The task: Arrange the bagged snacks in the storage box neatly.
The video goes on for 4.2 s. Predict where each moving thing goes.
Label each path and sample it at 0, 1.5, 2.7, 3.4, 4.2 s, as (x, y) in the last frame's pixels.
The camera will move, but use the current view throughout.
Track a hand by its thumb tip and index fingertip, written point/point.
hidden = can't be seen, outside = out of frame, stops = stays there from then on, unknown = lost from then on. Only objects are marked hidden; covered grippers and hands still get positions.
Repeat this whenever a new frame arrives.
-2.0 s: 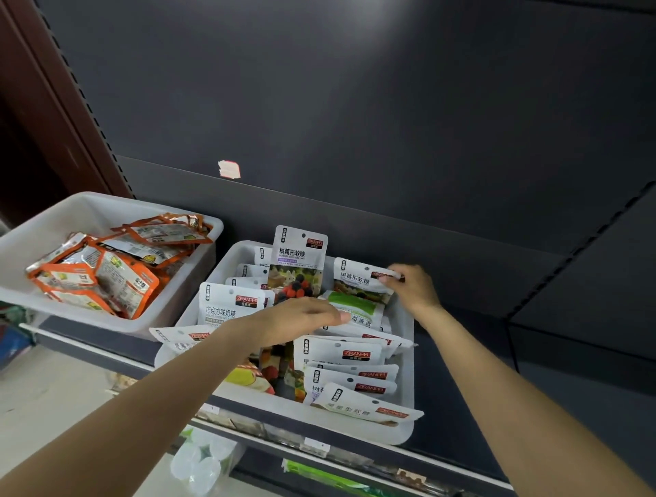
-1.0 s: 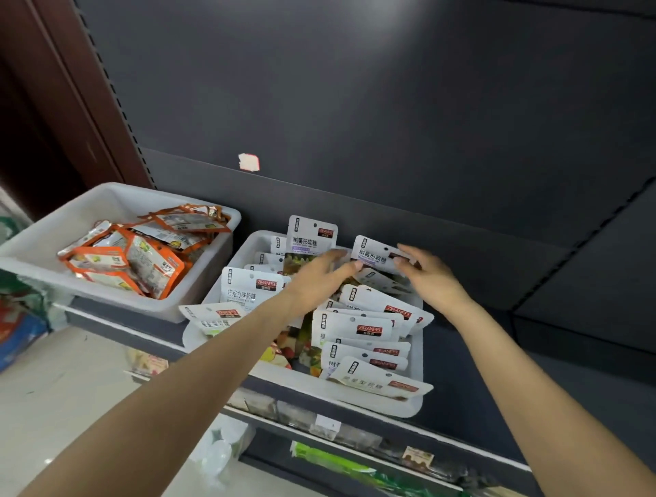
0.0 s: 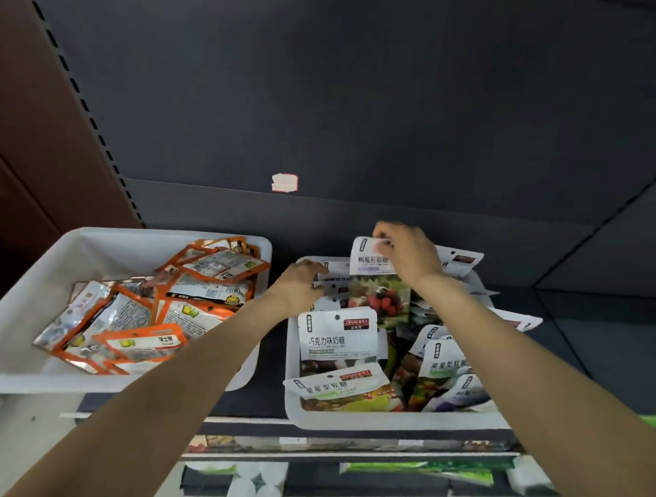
white raspberry gummy pouch: (379, 281) (350, 258) (345, 270) stops
left hand: (326, 284)/(328, 267) (331, 283)/(340, 276) (364, 323)/(353, 335) (372, 351)/(359, 326) (356, 356)/(343, 323)
right hand: (377, 242)/(375, 243) (357, 231)/(347, 229) (429, 318)/(431, 283) (396, 299)/(387, 267) (365, 323)/(372, 293)

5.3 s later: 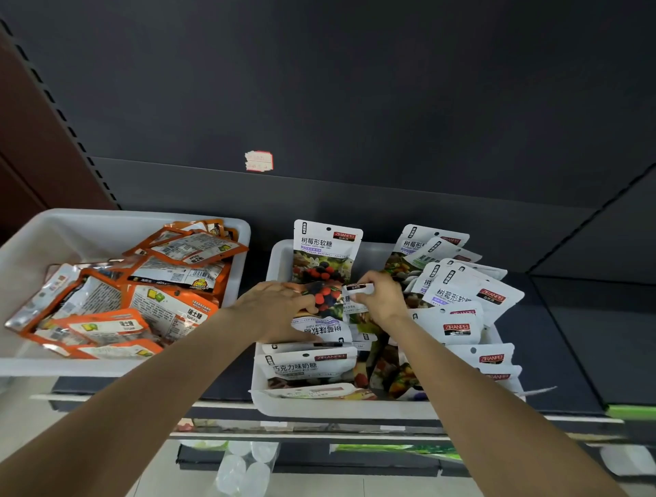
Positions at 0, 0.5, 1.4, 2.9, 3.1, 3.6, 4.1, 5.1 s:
white and green star gummy pouch: (360, 305) (366, 277) (326, 264) (328, 285) (328, 285) hidden hidden hidden
white raspberry gummy pouch: hidden hidden hidden (353, 290) (353, 286) (368, 277) (379, 271) (372, 248)
left hand: (324, 336)/(319, 306) (323, 329)/(327, 296) (316, 315)/(321, 281) (310, 300)/(313, 295) (311, 300)/(313, 296) (297, 280)/(315, 256) (299, 288)/(324, 272) (332, 260)/(324, 263)
right hand: (352, 293)/(358, 286) (365, 248)/(371, 238) (351, 254)/(345, 252) (353, 293)/(346, 291) (362, 287)/(356, 284) (388, 259)/(380, 252) (392, 234)/(389, 233) (381, 227)/(387, 225)

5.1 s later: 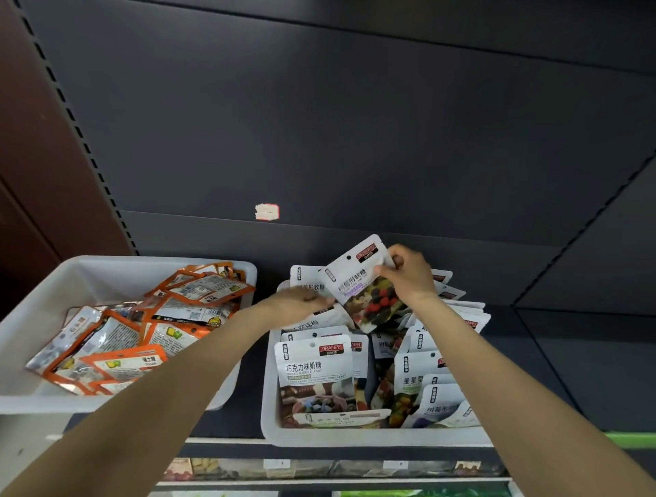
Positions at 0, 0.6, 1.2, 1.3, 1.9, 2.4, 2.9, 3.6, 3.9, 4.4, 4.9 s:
white and green star gummy pouch: hidden hidden (318, 314) (320, 302) (325, 285) stops
white raspberry gummy pouch: (367, 285) (320, 293) (321, 294) (327, 280) stops
white chocolate milk candy pouch: (316, 373) (316, 373) (316, 373) (316, 373) (316, 373) (316, 373) (316, 373) (316, 373) (316, 367) (319, 368) (320, 387)
left hand: (333, 296)/(325, 299) (313, 328)/(316, 325) (300, 314)/(304, 311) (302, 289)/(306, 285) (296, 277)/(304, 261) (300, 298)/(303, 280) (291, 285)/(301, 287) (310, 351)/(317, 299) (297, 353)/(307, 291) (305, 354)/(312, 316) (303, 366)/(307, 363)
right hand: (374, 266)/(380, 264) (343, 292)/(344, 284) (343, 287)/(340, 284) (347, 281)/(340, 277) (348, 275)/(350, 267) (349, 320)/(338, 298) (344, 296)/(339, 291) (350, 326)/(348, 308) (330, 332)/(338, 317) (342, 346)/(341, 339) (354, 330)/(346, 311)

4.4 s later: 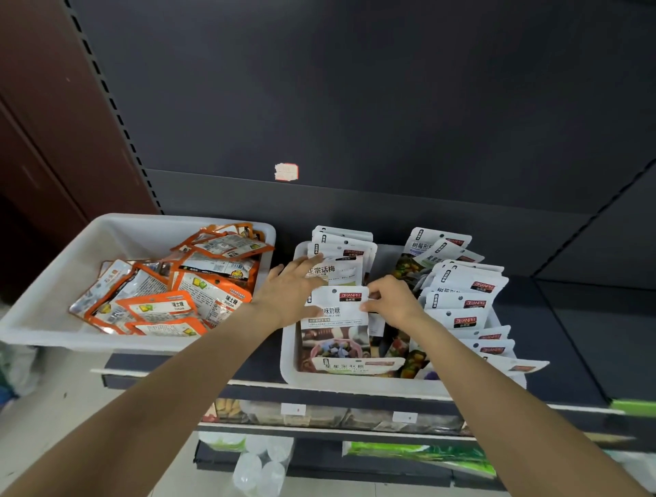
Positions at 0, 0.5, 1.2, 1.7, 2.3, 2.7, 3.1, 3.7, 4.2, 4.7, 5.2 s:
white chocolate milk candy pouch: (335, 320) (336, 336) (337, 338) (335, 321) (332, 329) (338, 329) (337, 326) (332, 334) (320, 330) (329, 343) (329, 344)
white raspberry gummy pouch: hidden (334, 291) (332, 296) (349, 278) (346, 274) (342, 272) (341, 262) (334, 262) (334, 262) hidden hidden
white and green star gummy pouch: (357, 365) (357, 365) (357, 365) (357, 365) (357, 365) (357, 365) (357, 365) (374, 348) (369, 337) (377, 338) (384, 334)
left hand: (322, 309)/(329, 275) (319, 320)/(323, 317) (321, 321)/(324, 319) (321, 279)/(325, 276) (315, 297)/(325, 284) (316, 268)/(317, 270) (318, 282)/(325, 245) (318, 330)/(321, 297) (321, 298)/(330, 271) (348, 293)/(352, 297) (330, 332)/(346, 298)
right hand: (357, 304)/(356, 297) (369, 288)/(363, 270) (357, 279)/(358, 279) (374, 270)/(370, 269) (381, 287)/(366, 269) (372, 288)/(368, 274) (371, 285)/(372, 262) (382, 326)/(377, 313) (371, 311)/(371, 274) (379, 313)/(381, 282) (405, 302)/(391, 289)

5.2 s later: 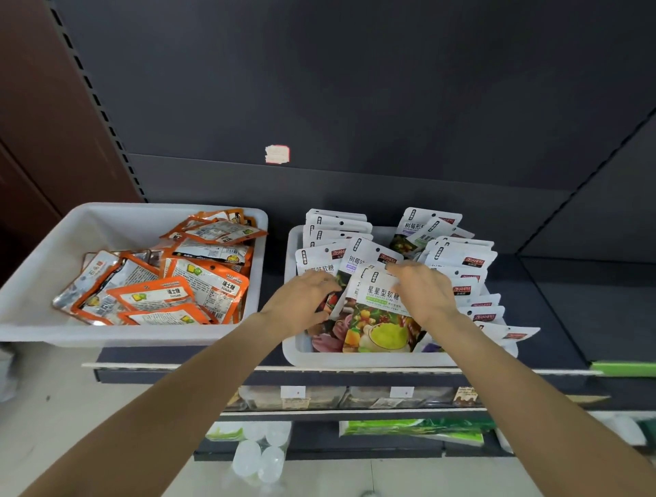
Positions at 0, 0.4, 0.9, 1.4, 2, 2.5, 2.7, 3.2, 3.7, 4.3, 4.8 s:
white chocolate milk candy pouch: (332, 323) (336, 327) (343, 322) (333, 336) (327, 336) (336, 331) (334, 331) (341, 327) (336, 327) (343, 299) (343, 299)
white and green star gummy pouch: (382, 313) (377, 312) (382, 310) (378, 319) (380, 310) (394, 312) (393, 313) (398, 318) (389, 319) (385, 315) (385, 315)
white and purple candy pouch: (320, 265) (323, 266) (329, 263) (343, 259) (343, 259) (343, 259) (343, 259) (339, 250) (340, 242) (352, 231) (353, 231)
left hand: (330, 313)/(343, 279) (327, 328)/(343, 279) (324, 312)/(348, 276) (325, 315)/(318, 262) (311, 308)/(294, 263) (311, 311)/(298, 261) (314, 306)/(303, 259) (326, 281)/(322, 272) (330, 262)/(334, 260) (314, 240)/(322, 238) (328, 242)/(333, 240)
right hand: (402, 280)/(387, 268) (402, 291)/(374, 246) (398, 285)/(375, 247) (360, 301)/(339, 264) (334, 314)/(299, 297) (340, 316)/(327, 278) (339, 316)/(327, 279) (351, 302)/(339, 262) (350, 278)/(358, 232) (371, 241)/(369, 236) (384, 238)/(386, 217)

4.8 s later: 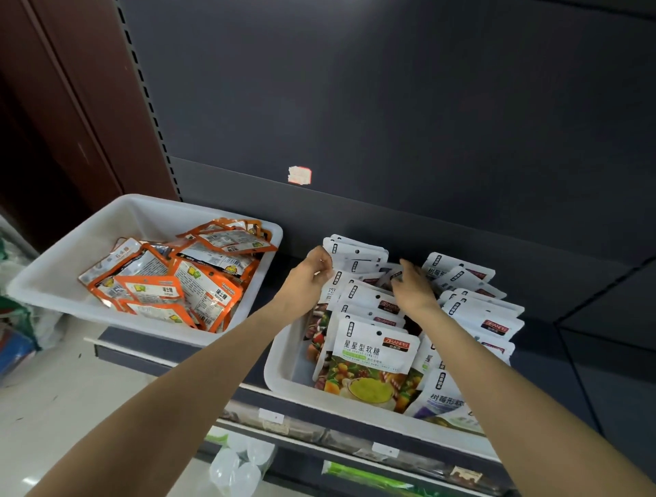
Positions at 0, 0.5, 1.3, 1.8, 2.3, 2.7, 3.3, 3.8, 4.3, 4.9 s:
white plastic box of candy pouches: (397, 356) (397, 356) (397, 356) (397, 356) (397, 356) (397, 356) (395, 353) (410, 342) (415, 345) (415, 345)
left hand: (328, 271)/(331, 270) (310, 285)/(323, 282) (328, 272)/(327, 246) (338, 274)/(340, 230) (331, 277)/(340, 243) (334, 272)/(329, 232) (303, 282)/(304, 257) (320, 260)/(321, 242) (324, 269)/(325, 233) (351, 269)/(353, 228)
right hand: (391, 277)/(400, 255) (381, 294)/(373, 285) (382, 265)/(371, 262) (377, 255)/(377, 243) (382, 274)/(387, 253) (377, 282)/(384, 247) (378, 261)/(374, 255) (394, 239)/(389, 253) (384, 262)/(381, 240) (401, 255)/(397, 243)

